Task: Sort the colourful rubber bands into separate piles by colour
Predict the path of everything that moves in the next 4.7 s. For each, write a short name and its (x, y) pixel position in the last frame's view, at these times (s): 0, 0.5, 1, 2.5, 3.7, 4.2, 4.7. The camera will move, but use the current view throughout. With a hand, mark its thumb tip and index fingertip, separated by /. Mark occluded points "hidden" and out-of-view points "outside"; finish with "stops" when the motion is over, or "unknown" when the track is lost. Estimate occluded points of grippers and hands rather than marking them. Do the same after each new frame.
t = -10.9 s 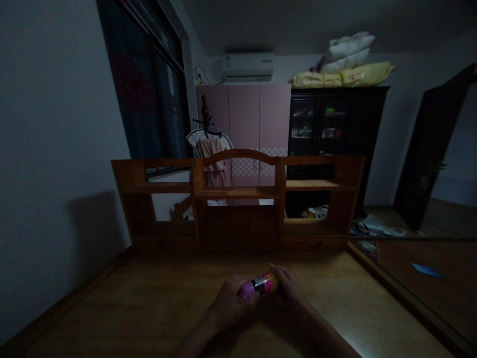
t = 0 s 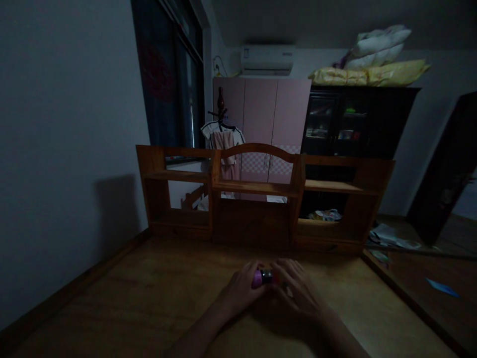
tube of colourful rubber bands: (271, 277) (275, 273) (276, 272) (278, 270) (285, 263) stops
purple tube cap: (257, 278) (261, 269) (262, 271) (262, 269) (240, 260) (192, 278) (126, 301)
left hand: (272, 286)/(267, 268) (269, 276)/(264, 261) (259, 264)/(258, 254) (268, 275)/(267, 264) (246, 256)/(239, 259) unknown
right hand: (276, 280)/(269, 260) (278, 283)/(272, 267) (283, 278)/(275, 263) (285, 276)/(277, 262) (289, 270)/(286, 257) stops

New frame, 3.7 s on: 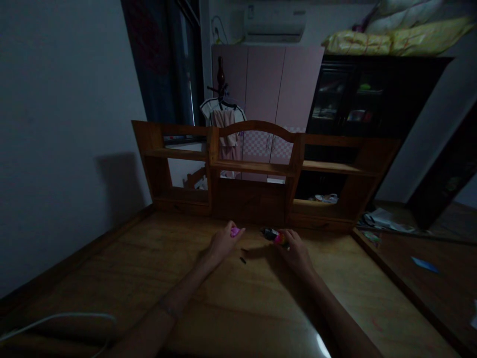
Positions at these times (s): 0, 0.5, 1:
purple tube cap: (235, 232) (190, 244) (134, 259)

